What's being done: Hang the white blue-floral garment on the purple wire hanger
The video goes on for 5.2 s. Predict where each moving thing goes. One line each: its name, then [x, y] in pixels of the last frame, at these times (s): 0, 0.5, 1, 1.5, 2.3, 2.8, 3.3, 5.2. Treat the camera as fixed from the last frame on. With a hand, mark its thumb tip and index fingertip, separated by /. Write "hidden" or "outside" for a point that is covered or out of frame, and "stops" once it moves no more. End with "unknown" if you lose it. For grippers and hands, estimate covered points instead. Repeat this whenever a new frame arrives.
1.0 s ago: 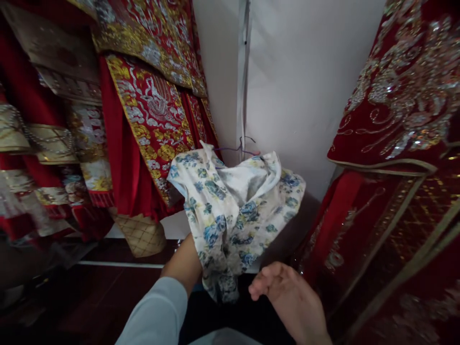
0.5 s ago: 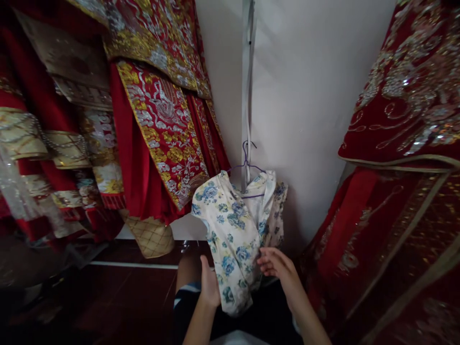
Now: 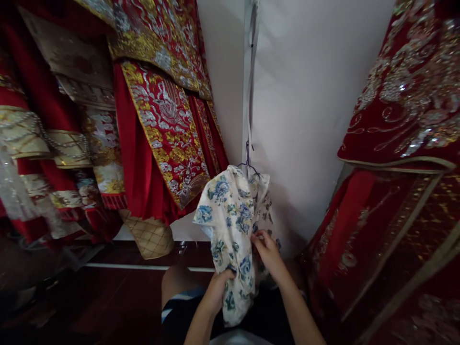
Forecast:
white blue-floral garment: [237, 233] [236, 236] [245, 224] [244, 221] [247, 228] [237, 221] [242, 239] [235, 238]
left hand: [234, 275]/[235, 261] [215, 264]/[211, 257] [252, 258]/[255, 258] [249, 262]/[252, 263] [252, 184]/[255, 180] [193, 177]/[197, 177] unknown
right hand: [252, 235]/[254, 239] [258, 245]/[264, 257] [249, 247]/[252, 257] [244, 187]/[246, 196] [256, 184]/[256, 189] [250, 209]/[253, 216] [258, 227]/[259, 233] [260, 195]/[261, 201]

